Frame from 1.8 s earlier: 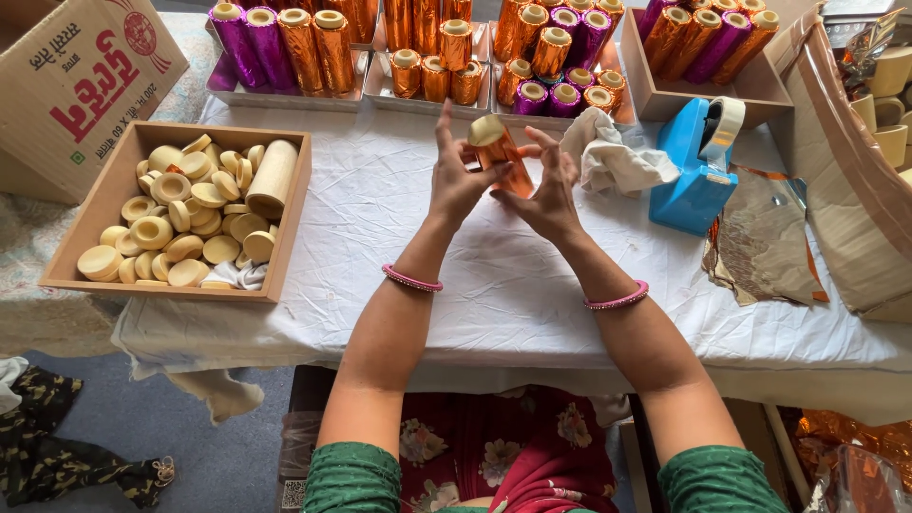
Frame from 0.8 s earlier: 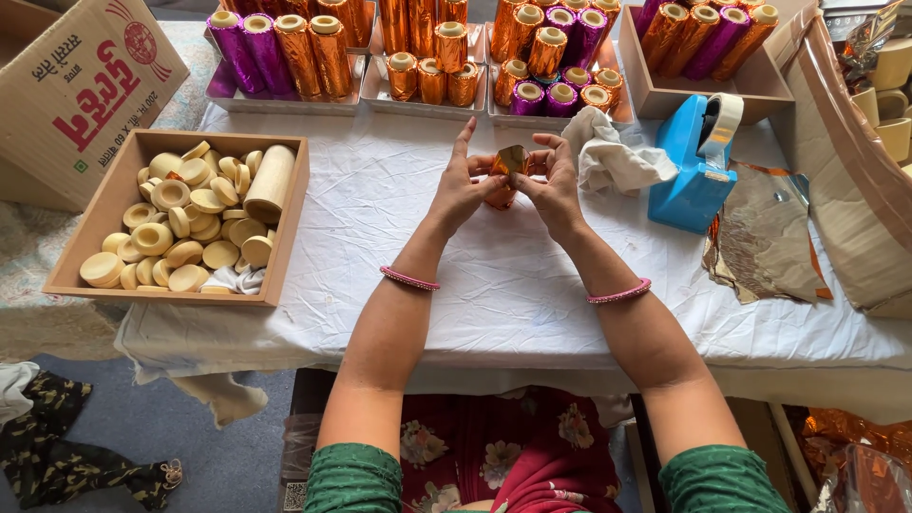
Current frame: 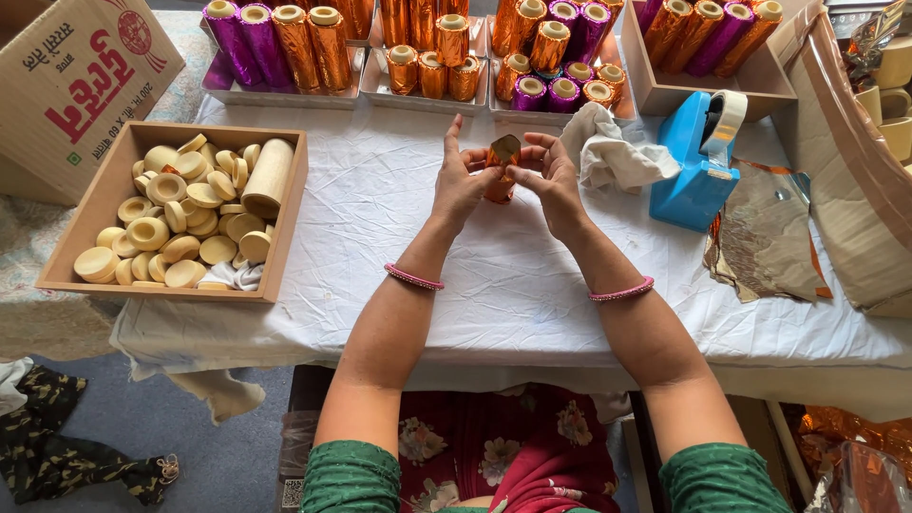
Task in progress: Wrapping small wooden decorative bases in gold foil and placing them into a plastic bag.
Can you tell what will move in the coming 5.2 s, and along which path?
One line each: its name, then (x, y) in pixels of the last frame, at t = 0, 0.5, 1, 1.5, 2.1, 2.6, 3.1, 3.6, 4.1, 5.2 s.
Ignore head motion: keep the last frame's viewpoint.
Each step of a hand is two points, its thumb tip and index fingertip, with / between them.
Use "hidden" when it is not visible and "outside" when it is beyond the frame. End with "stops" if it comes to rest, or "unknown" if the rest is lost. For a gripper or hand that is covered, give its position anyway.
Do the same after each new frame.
left hand: (504, 169)/(457, 116) (506, 196)/(483, 118) (514, 184)/(490, 114) (511, 186)/(485, 109) (514, 194)/(470, 108) (518, 196)/(482, 111) (500, 172)/(469, 119) stops
right hand: (513, 166)/(525, 136) (499, 195)/(508, 150) (503, 186)/(510, 173) (502, 190)/(508, 181) (505, 187)/(528, 121) (513, 176)/(532, 127) (513, 176)/(533, 129) (519, 173)/(533, 129) (526, 168)/(531, 132) (512, 170)/(537, 133)

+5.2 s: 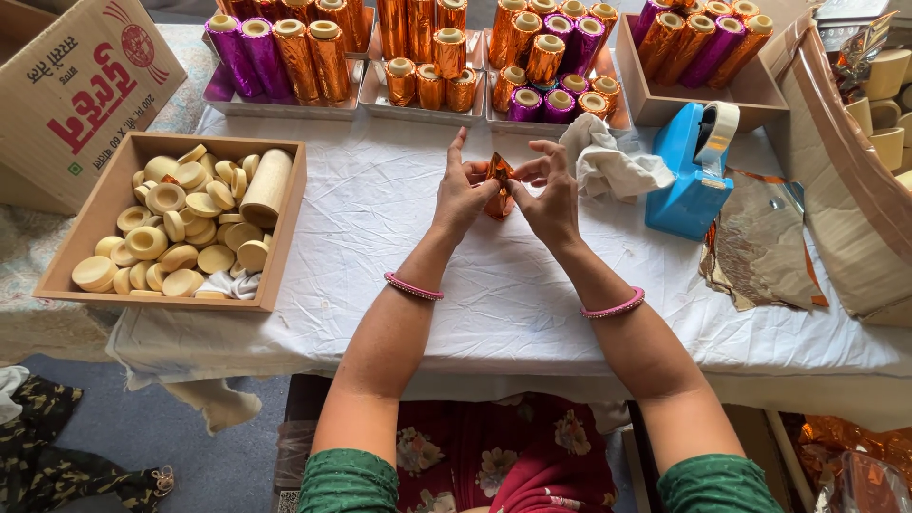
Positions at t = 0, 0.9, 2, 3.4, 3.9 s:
left hand: (498, 182)/(460, 129) (497, 188)/(480, 128) (496, 182)/(474, 118) stops
right hand: (509, 180)/(534, 144) (507, 187)/(521, 147) (519, 183)/(510, 161) (510, 182)/(508, 172) (511, 181)/(508, 171)

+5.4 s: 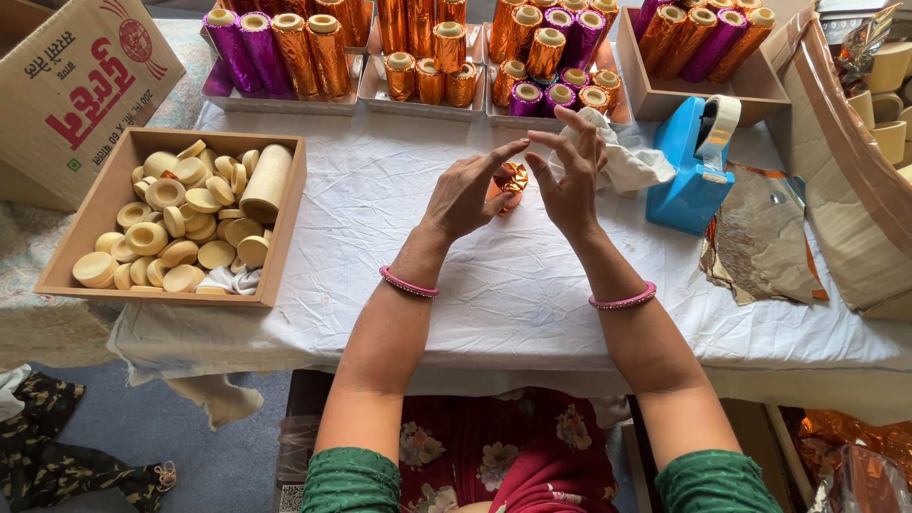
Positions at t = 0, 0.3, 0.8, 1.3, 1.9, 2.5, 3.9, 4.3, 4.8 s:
orange foil-wrapped wooden cylinder: (507, 185) (508, 185) (511, 182) (514, 183) (518, 182) (513, 180) (506, 180) (502, 154) (494, 162)
left hand: (518, 201)/(523, 137) (520, 202)/(525, 142) (518, 192)/(526, 133) (525, 187)/(513, 125) (525, 191)/(525, 131) (523, 193)/(512, 122) (517, 197)/(499, 154) (500, 174)/(473, 112) (502, 185)/(489, 140)
right hand: (522, 157)/(530, 136) (523, 156)/(532, 135) (530, 155)/(531, 160) (529, 164)/(525, 172) (519, 175)/(529, 182) (538, 145)/(544, 157) (516, 163)/(527, 152) (536, 141)/(529, 148) (492, 190)/(502, 163)

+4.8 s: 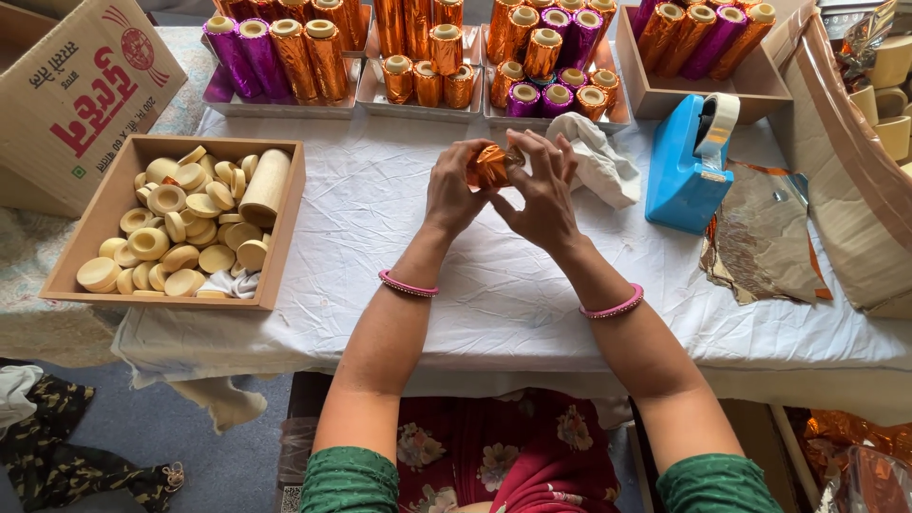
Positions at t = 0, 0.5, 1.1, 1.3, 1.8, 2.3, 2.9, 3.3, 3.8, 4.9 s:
orange foil-wrapped wooden cylinder: (492, 167) (492, 168) (501, 169) (502, 165) (484, 146) (499, 159) (496, 176) (501, 179) stops
left hand: (500, 189)/(486, 145) (493, 184)/(494, 142) (493, 193)/(497, 148) (499, 192)/(495, 140) (502, 173)/(456, 135) (515, 186)/(484, 148) (506, 200)/(495, 174) (504, 199)/(496, 169) (507, 197)/(498, 160) (515, 204)/(501, 167)
right hand: (490, 195)/(500, 168) (484, 190)/(493, 179) (490, 190)/(506, 172) (500, 182)/(505, 166) (514, 164)/(539, 150) (501, 175)/(512, 165) (492, 202)/(507, 186) (497, 200)/(512, 179) (500, 203)/(514, 182) (504, 196)/(510, 185)

